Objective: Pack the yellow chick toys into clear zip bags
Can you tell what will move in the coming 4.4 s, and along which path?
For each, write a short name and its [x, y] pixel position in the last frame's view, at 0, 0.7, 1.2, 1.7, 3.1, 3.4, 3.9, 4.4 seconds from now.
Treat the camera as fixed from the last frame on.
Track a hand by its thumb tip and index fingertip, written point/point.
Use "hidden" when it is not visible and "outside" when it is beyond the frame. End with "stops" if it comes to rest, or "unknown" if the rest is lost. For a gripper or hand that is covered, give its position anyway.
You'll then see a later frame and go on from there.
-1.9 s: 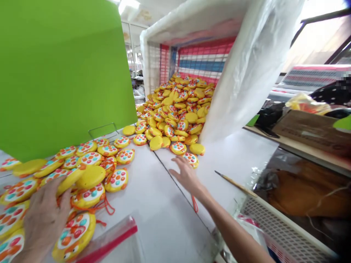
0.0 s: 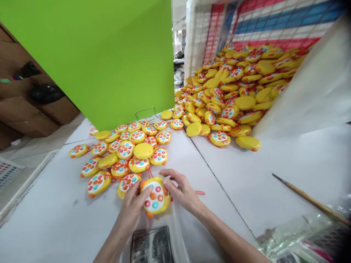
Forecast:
yellow chick toy: [155, 197] [152, 187] [155, 189] [153, 191] hidden hidden hidden hidden
yellow chick toy: hidden hidden hidden hidden [188, 129] [178, 149] [166, 167] [158, 182]
left hand: [153, 186]/[150, 182] [155, 192]/[149, 178] [158, 193]/[151, 182] [151, 188]/[147, 180] [191, 129]/[188, 127] [178, 146]/[175, 142] [167, 166]/[163, 159] [157, 177]/[155, 171]
right hand: [163, 180]/[160, 178] [161, 185]/[157, 172] [161, 184]/[158, 182] [159, 183]/[154, 182] [189, 156]/[180, 160] [196, 151]/[190, 152] [176, 165]/[170, 162] [164, 179]/[161, 172]

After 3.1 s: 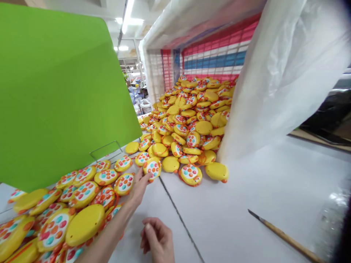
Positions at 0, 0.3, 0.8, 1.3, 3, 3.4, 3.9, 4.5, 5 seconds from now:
yellow chick toy: [152, 169] [139, 206] [115, 254] outside outside outside [104, 234] stops
yellow chick toy: [171, 164] [171, 164] [171, 164] [171, 164] [171, 164] [171, 164] [171, 164] [112, 247] outside
left hand: [153, 172]/[150, 167] [134, 207]/[132, 199] outside/[109, 244] outside outside/[92, 259] outside/[87, 255] outside outside outside
right hand: [149, 221]/[141, 224] [158, 209]/[154, 207] [122, 260]/[120, 245] outside outside/[115, 248] outside/[115, 251] [173, 185]/[164, 170] outside outside

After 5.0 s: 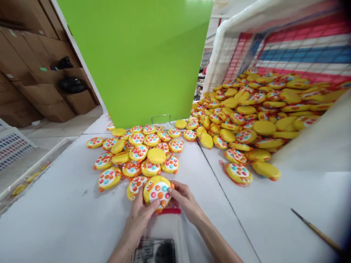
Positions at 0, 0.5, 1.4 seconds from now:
yellow chick toy: [158, 193] [158, 201] [159, 195]
left hand: [160, 196]/[151, 183] [162, 204]/[152, 180] [164, 200]/[152, 182]

